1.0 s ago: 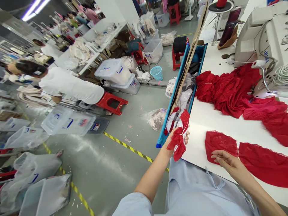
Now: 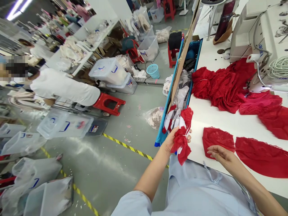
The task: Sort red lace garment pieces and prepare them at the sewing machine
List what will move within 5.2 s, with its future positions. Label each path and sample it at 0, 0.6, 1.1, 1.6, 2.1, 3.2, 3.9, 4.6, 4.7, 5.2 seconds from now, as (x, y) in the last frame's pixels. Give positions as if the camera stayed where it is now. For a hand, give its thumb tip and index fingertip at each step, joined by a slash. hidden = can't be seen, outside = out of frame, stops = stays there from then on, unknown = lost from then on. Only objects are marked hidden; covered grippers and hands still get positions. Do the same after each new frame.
tied red and white fabric bundle: (183, 136) (193, 136) (197, 134) (198, 134) (188, 143) (190, 147) (179, 145) (182, 157) (181, 157) (186, 143)
red lace panel: (218, 142) (218, 142) (218, 142) (218, 142) (218, 142) (218, 142) (218, 142) (218, 142) (218, 142) (224, 146)
left hand: (179, 126)/(188, 130) (195, 137)/(193, 125) (199, 139)/(194, 124) (200, 141)/(195, 125) (189, 146)/(187, 136) (190, 138)/(190, 139) (183, 138)/(191, 140) (184, 145)/(189, 154) (183, 146)/(188, 155) (189, 135)/(187, 134)
right hand: (212, 150)/(207, 150) (213, 137)/(211, 136) (215, 128)/(210, 129) (216, 129)/(213, 127) (204, 140)/(199, 143) (210, 139)/(210, 138) (207, 142)/(209, 140) (194, 148)/(194, 146) (194, 148)/(193, 146) (221, 136)/(218, 135)

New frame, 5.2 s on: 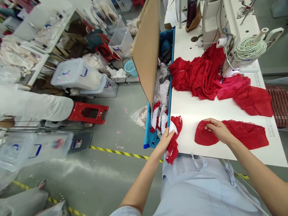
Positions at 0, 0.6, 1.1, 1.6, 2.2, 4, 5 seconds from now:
tied red and white fabric bundle: (173, 138) (167, 116) hidden hidden hidden hidden hidden
stack of red and white fabric pieces: hidden hidden (159, 124) (160, 126) (191, 128) (183, 115) (183, 114)
red lace panel: (207, 133) (208, 135) (204, 128) (203, 126) (207, 126) stops
left hand: (175, 129)/(174, 128) (200, 133)/(200, 129) (158, 123)/(157, 122) (162, 131)/(160, 124) (187, 122)/(189, 123) (173, 105)/(176, 100) (179, 114)/(177, 105)
right hand: (204, 124)/(202, 123) (207, 127)/(204, 124) (205, 128)/(199, 123) (192, 129)/(189, 128) (183, 129)/(184, 122) (183, 115)/(189, 104) (197, 105)/(197, 109)

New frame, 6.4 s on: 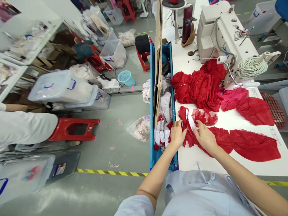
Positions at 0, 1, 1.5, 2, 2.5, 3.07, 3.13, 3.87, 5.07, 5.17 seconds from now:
red mesh lining piece: hidden hidden hidden hidden (181, 123) (179, 125) (179, 126) (172, 128) (233, 150) (235, 147)
left hand: (185, 128)/(183, 120) (184, 132)/(181, 121) (181, 131)/(188, 122) (180, 128)/(182, 122) (180, 121)/(181, 124) (175, 120)/(176, 120) (174, 120)/(175, 120) (171, 123)/(171, 121) (223, 150)/(218, 149) (225, 148)/(218, 150)
right hand: (194, 128)/(196, 120) (195, 128)/(194, 118) (196, 129)/(190, 123) (194, 127)/(191, 119) (193, 127)/(192, 118) (193, 128)/(191, 121) (193, 128)/(191, 121) (189, 133)/(182, 131) (247, 144)/(233, 138) (249, 142)/(237, 138)

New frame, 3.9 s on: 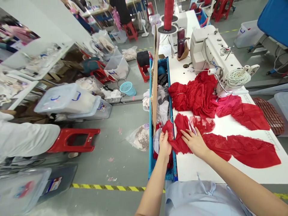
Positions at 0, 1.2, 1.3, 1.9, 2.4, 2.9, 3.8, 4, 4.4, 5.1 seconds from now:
stack of red and white fabric pieces: (184, 132) (201, 139) stops
red lace panel: (217, 146) (217, 146) (217, 146) (217, 146) (217, 146) (226, 161) (248, 175) (254, 172) (263, 169) (268, 175)
red mesh lining piece: (170, 136) (231, 155) (232, 153) (221, 146) (222, 151) (224, 152) hidden hidden hidden hidden
left hand: (169, 130)/(169, 129) (220, 156)/(216, 155) (222, 153)/(216, 156) (205, 146)/(203, 149) (206, 152)/(206, 154) (212, 151)/(213, 149) (244, 163)/(234, 156) (254, 176)/(239, 166) (260, 176)/(241, 166) (247, 161)/(238, 161)
right hand: (187, 140)/(180, 138) (243, 148)/(230, 144) (244, 147)/(233, 143) (235, 149)/(235, 146) (239, 149)/(239, 145) (234, 154)/(233, 147) (251, 164)/(244, 162) (255, 165)/(249, 162) (266, 169)/(259, 166) (265, 172)/(263, 169)

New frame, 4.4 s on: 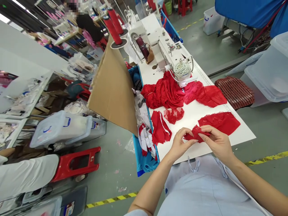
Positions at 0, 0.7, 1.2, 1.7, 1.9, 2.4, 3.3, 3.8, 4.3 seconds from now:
red lace panel: (195, 134) (194, 137) (192, 135) (188, 135) (189, 132) (188, 131) (189, 128) (191, 134) (200, 132)
left hand: (199, 140)/(192, 137) (187, 131)/(186, 134) (190, 128)/(189, 132) (185, 122)/(181, 127) (186, 122)/(181, 125) (186, 124)/(183, 126) (189, 127)/(184, 123) (196, 134)/(194, 127) (186, 130)/(186, 127)
right hand: (200, 133)/(200, 133) (198, 136)/(198, 134) (198, 132)/(197, 130) (195, 133)/(194, 132) (196, 127)/(193, 127) (195, 125)/(193, 126) (197, 121)/(195, 120) (197, 122)/(197, 126) (216, 118)/(213, 121)

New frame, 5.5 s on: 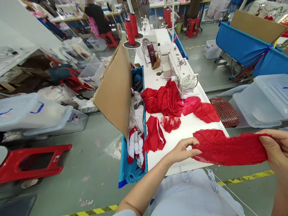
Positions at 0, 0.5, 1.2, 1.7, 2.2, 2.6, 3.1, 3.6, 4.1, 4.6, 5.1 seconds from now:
red lace panel: (232, 150) (233, 144) (217, 142) (206, 142) (202, 142) (195, 142) (180, 157) (179, 153) stops
left hand: (203, 153)/(197, 151) (206, 152)/(198, 145) (202, 133)/(200, 138) (188, 139)/(195, 136) (187, 136)/(189, 134) (180, 132)/(179, 130) (171, 152)/(171, 145) (186, 143)/(182, 143) (186, 143)/(181, 142) (184, 146)/(179, 144) (184, 144)/(178, 144)
right hand: (259, 135)/(255, 134) (259, 127)/(257, 128) (240, 128)/(233, 128) (232, 132)/(227, 132) (226, 136)/(222, 133) (218, 130)/(212, 132) (189, 154)/(188, 151) (193, 148)/(191, 141) (191, 146)/(191, 145) stops

